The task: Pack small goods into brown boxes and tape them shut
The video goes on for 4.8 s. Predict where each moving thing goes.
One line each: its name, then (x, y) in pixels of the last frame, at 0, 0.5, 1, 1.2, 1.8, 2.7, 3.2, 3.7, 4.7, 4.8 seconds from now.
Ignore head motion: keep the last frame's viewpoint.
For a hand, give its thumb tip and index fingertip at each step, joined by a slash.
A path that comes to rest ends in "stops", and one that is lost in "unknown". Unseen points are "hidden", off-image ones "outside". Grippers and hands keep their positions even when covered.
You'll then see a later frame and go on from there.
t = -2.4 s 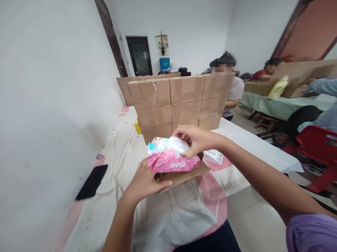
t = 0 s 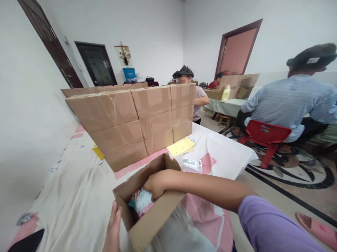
brown cardboard box: (150, 203) (153, 200) (150, 199) (153, 201) (157, 196) stops
pink wet wipes pack: (143, 201) (153, 195) hidden hidden hidden hidden hidden hidden hidden hidden
left hand: (138, 242)/(112, 211) (146, 235)/(122, 207) (127, 215)/(117, 197) (129, 204)/(109, 186) (153, 208)/(146, 189) (152, 210)/(145, 190) stops
right hand: (153, 202)/(155, 197) (186, 170)/(180, 159) (173, 177)/(173, 164) (171, 179)/(171, 159) (197, 158)/(196, 160) (195, 161)/(199, 163) (200, 167)/(204, 166) (202, 165)/(205, 164) (197, 163)/(202, 165) (198, 164)/(203, 166)

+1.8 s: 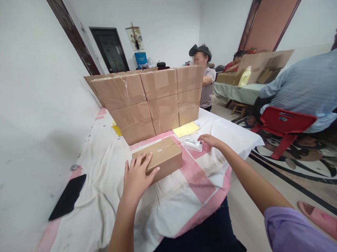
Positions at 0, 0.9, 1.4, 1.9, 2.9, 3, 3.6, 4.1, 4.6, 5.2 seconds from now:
right hand: (198, 138)/(198, 140) (196, 141)/(200, 142) (199, 146)/(203, 145) (202, 144)/(205, 143) (197, 142)/(202, 145) (199, 143)/(203, 145) (198, 140)/(202, 143) (200, 143)/(202, 144) (201, 144)/(205, 145) (202, 145)/(206, 147)

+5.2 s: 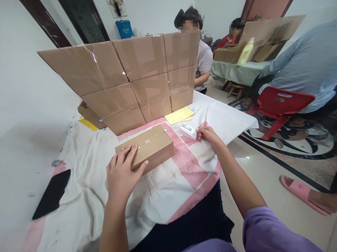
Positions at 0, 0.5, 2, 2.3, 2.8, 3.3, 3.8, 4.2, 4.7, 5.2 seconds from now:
brown cardboard box: (146, 148) (146, 148) (139, 146) (136, 147) (134, 148) (133, 148) (133, 148) (134, 147) (138, 147) (139, 147)
piece of clear tape: hidden (197, 132) (145, 140) (143, 145) (142, 146) (145, 146) (146, 146) (146, 145) (144, 144) (148, 144)
left hand: (143, 160)/(136, 147) (143, 159)/(136, 146) (140, 159)/(135, 146) (139, 158)/(134, 146) (139, 157)/(133, 145) stops
right hand: (197, 131)/(200, 134) (197, 133)/(199, 136) (141, 137)/(145, 139) (140, 143)/(143, 146) (138, 144)/(142, 147) (141, 144)/(144, 144) (141, 143)/(147, 142) (140, 143)/(140, 133) (138, 143)/(144, 138) (153, 141)/(147, 129)

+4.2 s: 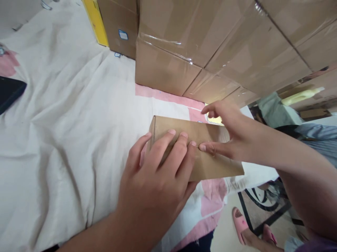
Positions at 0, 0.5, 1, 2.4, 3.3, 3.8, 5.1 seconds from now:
brown cardboard box: (194, 149) (194, 149) (198, 150) (213, 154) (218, 155) (224, 157) (225, 157)
piece of clear tape: (201, 148) (198, 145) (208, 153) stops
left hand: (196, 170)/(194, 143) (196, 172)/(193, 145) (198, 172)/(195, 146) (202, 158)/(213, 153) (199, 158)/(208, 143) (204, 170)/(206, 152) (202, 149)/(207, 146)
right hand: (201, 144)/(202, 121) (198, 141)/(206, 136) (231, 159)/(221, 126) (246, 163)/(233, 144) (238, 152)/(243, 141) (240, 149)/(244, 138) (246, 158)/(242, 153)

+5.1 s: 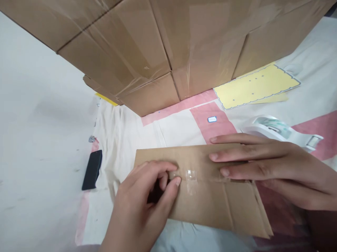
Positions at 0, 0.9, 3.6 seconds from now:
brown cardboard box: (196, 185) (195, 182) outside
left hand: (171, 177)/(175, 172) (179, 204)/(177, 177) (217, 153)/(217, 148)
right hand: (251, 177)/(220, 177) (249, 173)/(220, 170) outside

